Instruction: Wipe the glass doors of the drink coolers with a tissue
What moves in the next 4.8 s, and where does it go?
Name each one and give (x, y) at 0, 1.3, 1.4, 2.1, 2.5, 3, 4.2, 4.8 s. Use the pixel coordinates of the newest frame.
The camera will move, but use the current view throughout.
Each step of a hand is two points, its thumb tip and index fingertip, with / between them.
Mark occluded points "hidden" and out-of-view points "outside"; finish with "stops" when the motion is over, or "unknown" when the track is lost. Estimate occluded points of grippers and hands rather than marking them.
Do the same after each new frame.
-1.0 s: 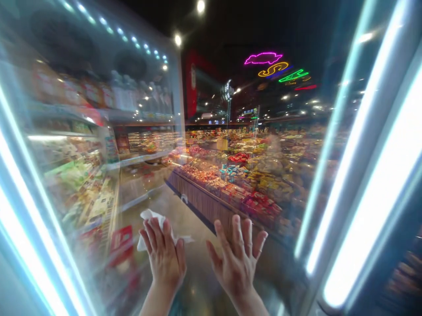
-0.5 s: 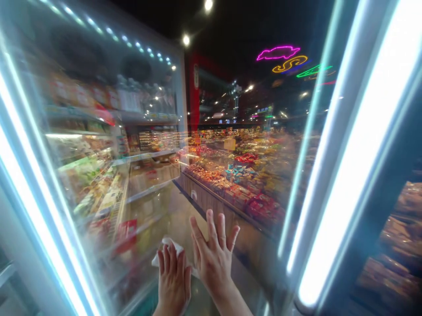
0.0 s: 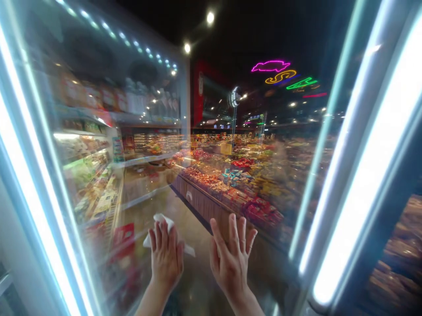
white tissue: (165, 233) (138, 222) (148, 244) (169, 246) (182, 201) (179, 229) (181, 197) (106, 225)
left hand: (178, 242)/(174, 227) (153, 238)/(147, 222) (157, 245)/(158, 229) (171, 251)/(181, 238) (185, 230)/(199, 218) (184, 238)/(188, 221) (193, 218)/(196, 198) (141, 239)/(130, 220)
right hand: (210, 235)/(209, 221) (180, 228)/(180, 214) (180, 228)/(180, 214) (196, 233)/(189, 218) (222, 235)/(214, 219) (224, 236)/(213, 221) (233, 219)/(245, 198) (201, 229)/(215, 208)

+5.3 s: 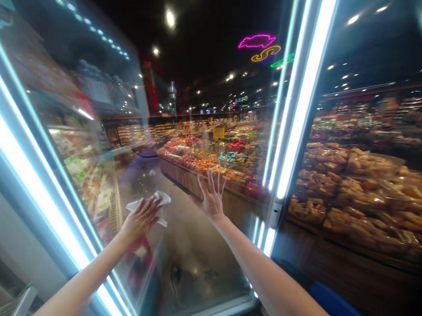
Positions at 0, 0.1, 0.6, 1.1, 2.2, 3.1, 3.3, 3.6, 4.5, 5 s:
white tissue: (152, 204) (135, 183) (193, 181) (204, 163) (124, 188) (129, 197) (124, 182) (182, 182) (190, 153) (109, 146)
left hand: (154, 209)/(157, 193) (154, 201)/(150, 185) (193, 190)/(197, 174) (217, 181)/(223, 165) (149, 202)/(144, 186) (146, 207)/(137, 193) (152, 192)/(141, 178) (188, 192)/(191, 176) (192, 169)/(199, 150) (133, 161)/(121, 140)
right hand: (193, 193)/(200, 175) (192, 193)/(200, 176) (226, 181)/(239, 165) (232, 186)/(245, 170) (188, 189)/(199, 172) (178, 196)/(181, 180) (204, 183)/(209, 167) (222, 174)/(230, 156) (214, 169)/(224, 149) (170, 151)/(168, 126)

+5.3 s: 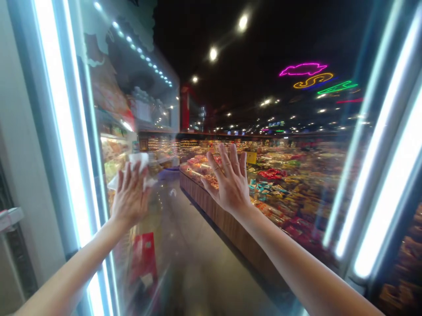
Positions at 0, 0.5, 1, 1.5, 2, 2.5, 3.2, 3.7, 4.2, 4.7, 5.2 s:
white tissue: (134, 170) (154, 147) (255, 171) (318, 160) (292, 176) (201, 226) (127, 253) (109, 228) (132, 244) (151, 252) (124, 278)
left hand: (147, 184)/(142, 162) (178, 170)/(172, 146) (254, 185)/(272, 162) (316, 189)/(351, 168) (291, 204)/(319, 188) (204, 240)/(216, 227) (134, 253)/(128, 237) (130, 251)/(119, 236) (140, 253)/(136, 235) (149, 279)/(149, 254) unknown
right hand: (202, 176)/(208, 151) (232, 179)/(244, 153) (285, 197)/(317, 175) (312, 225)/(342, 210) (314, 228)/(341, 212) (259, 231)/(279, 215) (194, 239)/(205, 225) (185, 245)/(194, 230) (179, 252)/(184, 236) (151, 262)/(154, 240) (130, 272)/(141, 240)

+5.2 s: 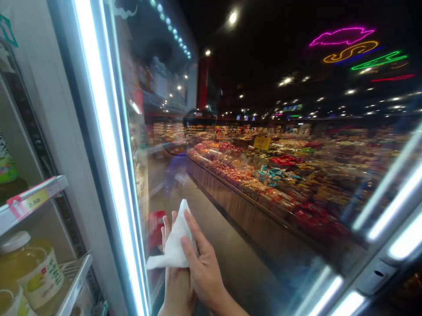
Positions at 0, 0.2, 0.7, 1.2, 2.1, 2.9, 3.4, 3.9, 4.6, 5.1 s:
white tissue: (177, 243) (191, 226) (205, 196) (217, 212) (317, 229) (212, 228) (177, 251) (187, 242) (278, 261) (356, 251)
right hand: (183, 238)/(185, 212) (203, 222)/(199, 205) (194, 230)/(185, 206) (214, 237)/(209, 211) (305, 241)/(303, 220) (210, 253)/(200, 236) (175, 265)/(164, 251) (188, 260)/(178, 246) (276, 270)/(263, 254) (318, 262)/(337, 250)

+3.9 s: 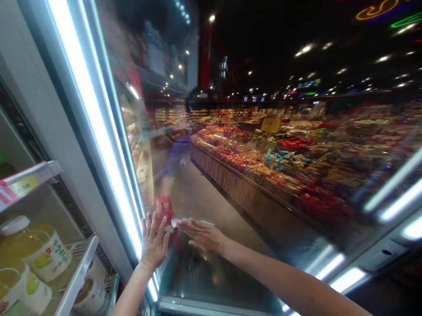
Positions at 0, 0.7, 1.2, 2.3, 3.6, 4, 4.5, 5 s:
white tissue: (189, 225) (280, 241) (366, 231) (291, 258) (189, 250) (183, 266) (252, 271) (285, 292)
left hand: (166, 233)/(165, 219) (223, 233)/(235, 220) (257, 238)/(278, 227) (246, 269)/(255, 271) (177, 271)/(178, 273) (177, 274)/(173, 275) (204, 280)/(206, 283) (247, 288)/(256, 290)
right hand: (191, 241)/(180, 229) (278, 249)/(266, 235) (322, 242)/(345, 231) (265, 275)/(276, 262) (189, 280)/(182, 266) (185, 279)/(178, 267) (230, 287)/(238, 280) (273, 293)/(289, 291)

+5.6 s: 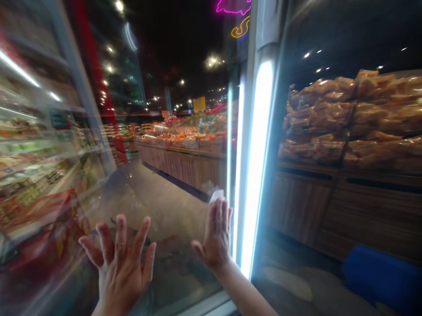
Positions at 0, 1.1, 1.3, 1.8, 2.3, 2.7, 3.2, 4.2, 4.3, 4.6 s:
white tissue: (217, 201) (88, 261) (61, 251) outside outside (74, 310) (179, 253) (210, 228) (227, 212) (223, 216)
left hand: (151, 243)/(146, 223) (40, 291)/(6, 278) (16, 305)/outside outside outside outside (124, 288)/(120, 273) (168, 268)/(172, 251) (162, 268)/(166, 252) (146, 274)/(146, 259)
right hand: (195, 241)/(218, 208) (77, 293)/(68, 256) (46, 307)/(42, 265) outside outside outside/(64, 308) (169, 284)/(166, 259) (194, 257)/(211, 227) (197, 248)/(218, 222) (195, 242)/(219, 218)

